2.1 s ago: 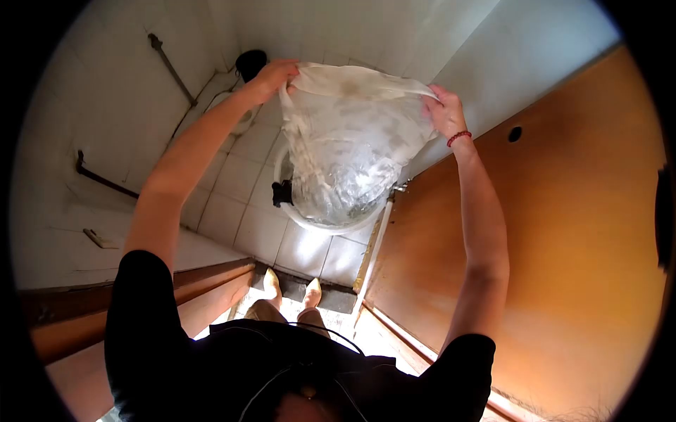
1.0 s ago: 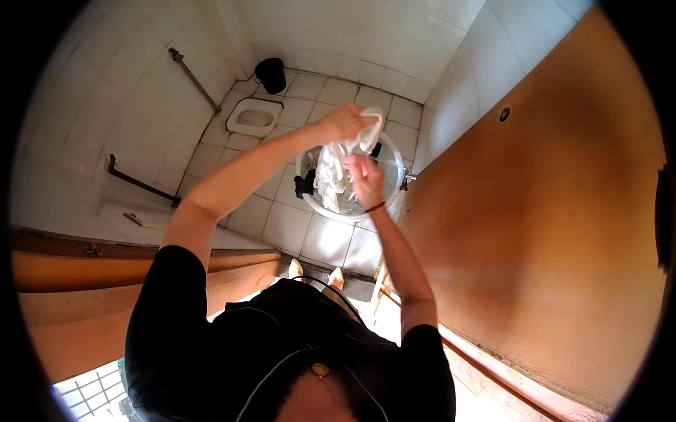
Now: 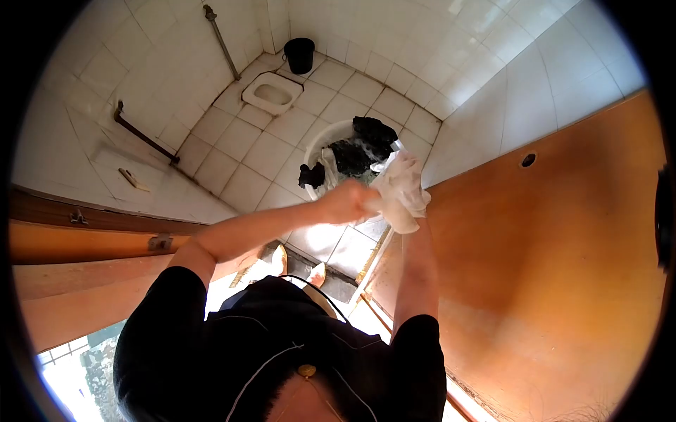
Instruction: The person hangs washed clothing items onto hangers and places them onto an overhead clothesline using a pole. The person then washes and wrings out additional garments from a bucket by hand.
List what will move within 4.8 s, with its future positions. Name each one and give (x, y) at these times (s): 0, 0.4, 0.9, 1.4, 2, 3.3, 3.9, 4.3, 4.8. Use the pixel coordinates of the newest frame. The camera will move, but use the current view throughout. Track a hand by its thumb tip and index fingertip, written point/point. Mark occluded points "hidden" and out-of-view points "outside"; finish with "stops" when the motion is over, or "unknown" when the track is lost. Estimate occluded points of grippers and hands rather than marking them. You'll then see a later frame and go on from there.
white patterned garment: (400, 190) (398, 201) (389, 206) (388, 184) (397, 195) (338, 177) (352, 164) (388, 159) (356, 180)
left hand: (377, 212)/(376, 202) (409, 192)/(402, 192) (391, 255)/(400, 249) (405, 208)/(404, 200) (401, 237)/(400, 229) (329, 120)/(326, 115) (356, 153)/(351, 139) (375, 132)/(373, 119) (407, 161)/(399, 157)
right hand: (384, 180)/(382, 174) (374, 188)/(373, 183) (379, 170)/(380, 162) (384, 161)/(383, 153) (392, 155)/(394, 152) (448, 113)/(471, 91) (387, 103)/(387, 99) (473, 93)/(476, 102) (378, 152)/(374, 147)

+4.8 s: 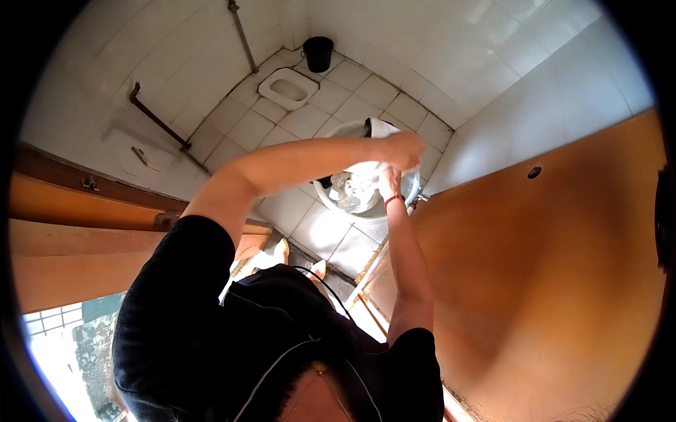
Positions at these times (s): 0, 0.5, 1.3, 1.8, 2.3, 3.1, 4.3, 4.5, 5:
white patterned garment: (363, 177) (372, 196) (367, 184) (381, 200) (355, 152) (360, 160) (371, 165) (361, 169) (358, 172)
left hand: (414, 162)/(407, 158) (408, 266)/(412, 268) (384, 182)/(391, 176) (390, 238)/(391, 232) (300, 90)/(304, 95) (375, 130)/(379, 131) (347, 178)/(352, 174) (341, 189)/(346, 188) (337, 181)/(339, 180)
right hand: (388, 152)/(384, 147) (383, 160)/(380, 155) (394, 170)/(393, 166) (395, 180)/(394, 177) (426, 175)/(424, 172) (383, 144)/(379, 135) (384, 194)/(383, 189) (366, 205)/(365, 200) (372, 199)/(376, 201)

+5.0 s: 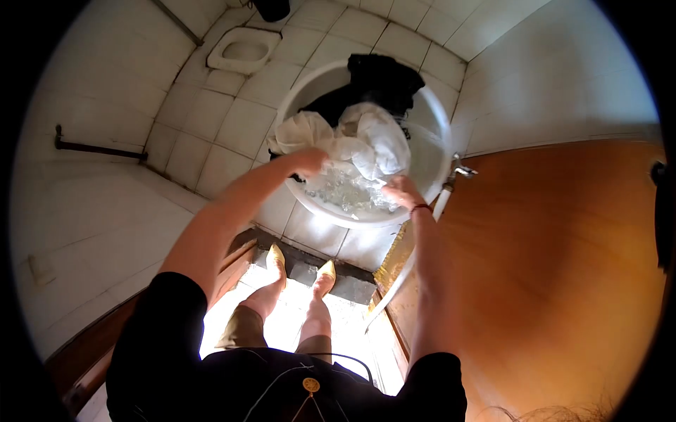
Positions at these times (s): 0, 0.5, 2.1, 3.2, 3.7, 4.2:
white patterned garment: (351, 146) hidden (364, 111) hidden outside outside

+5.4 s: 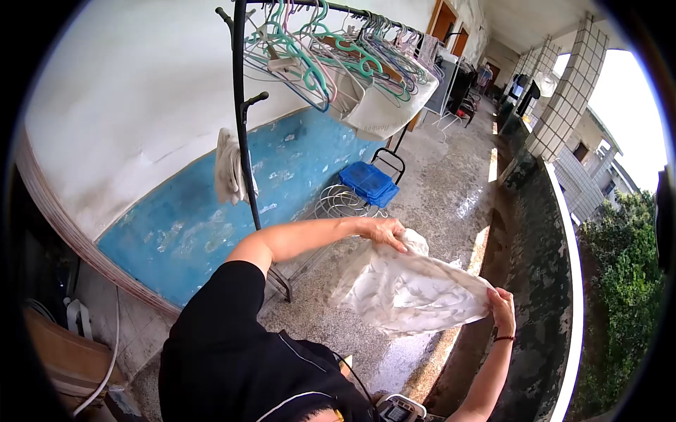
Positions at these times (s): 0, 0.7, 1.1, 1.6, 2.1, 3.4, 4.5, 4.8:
white patterned garment: (410, 287) (383, 228) (363, 226) (364, 224) (372, 233) (481, 192) (500, 151) (500, 138)
green plastic hanger: (351, 55) (351, 55) (337, 42) (331, 38) (336, 40) hidden hidden hidden
left hand: (406, 252)/(408, 251) (411, 179)/(405, 188) (389, 176)/(381, 182) (393, 175)/(385, 182) (400, 180)/(395, 184) (499, 172)/(499, 175) (495, 142)/(494, 143) (493, 126)/(493, 126)
right hand: (490, 289)/(486, 295) (413, 93)/(408, 91) (341, 72)/(346, 74) (360, 51)/(359, 55) (364, 52)/(363, 57) (479, 205)/(477, 200) (519, 149)/(519, 148) (511, 139)/(512, 140)

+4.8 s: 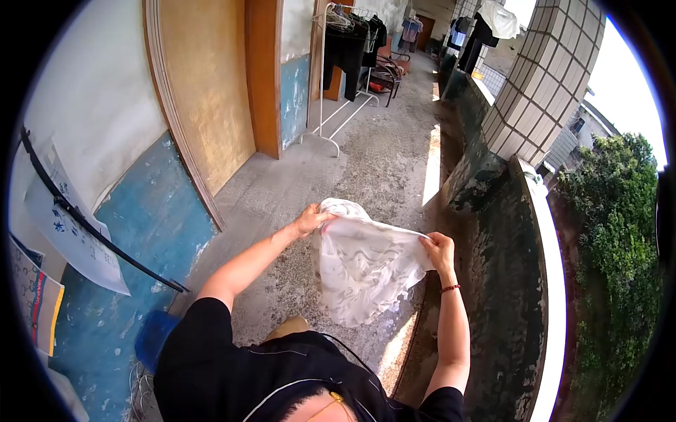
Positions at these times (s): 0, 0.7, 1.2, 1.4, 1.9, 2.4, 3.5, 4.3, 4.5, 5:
white patterned garment: (364, 262) (348, 127) (367, 100) (376, 96) (399, 82) (418, 71) (436, 59) (432, 51) stops
left hand: (333, 217)/(338, 215) (350, 111)/(350, 111) (357, 83)/(354, 84) (367, 82)/(365, 82) (395, 74)/(393, 74) (414, 62)/(412, 63) (434, 53)/(434, 53) (429, 48)/(430, 49) stops
right hand: (421, 240)/(424, 242) (441, 225)/(440, 227) (433, 121)/(432, 123) (422, 115)/(421, 117) (444, 149)/(445, 149) (451, 110)/(451, 110) (438, 60)/(438, 61) (436, 49)/(435, 49) stops

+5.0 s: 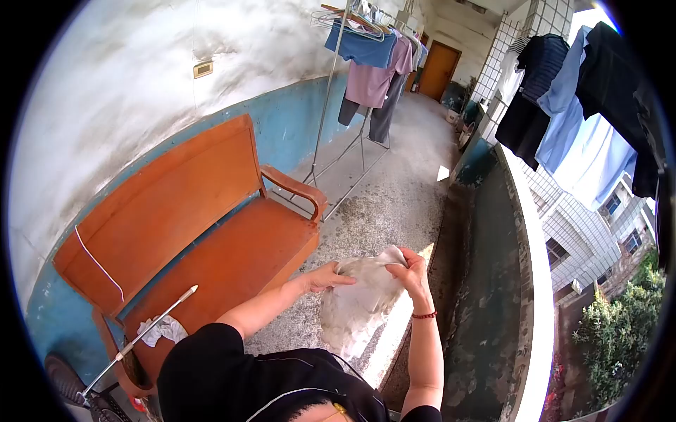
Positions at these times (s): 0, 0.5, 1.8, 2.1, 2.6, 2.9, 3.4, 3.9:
white patterned garment: (359, 301) (401, 184) (385, 119) (387, 118) (387, 120) (385, 121) (381, 105) (383, 105)
cream plastic hanger: hidden (392, 34) (372, 27) (376, 24) (375, 21) (378, 20) (409, 57) (411, 93)
left hand: (351, 283)/(354, 275) (409, 157)/(407, 160) (380, 104)/(379, 107) (381, 104)/(381, 107) (380, 106)/(380, 108) (377, 105)/(377, 107) (373, 89)/(372, 90) (372, 86)/(373, 88)
right hand: (389, 267)/(388, 255) (421, 158)/(417, 158) (376, 23)/(375, 24) (380, 21)/(379, 22) (380, 18)/(379, 19) (386, 19)/(384, 19) (403, 67)/(401, 64) (393, 81)/(393, 89)

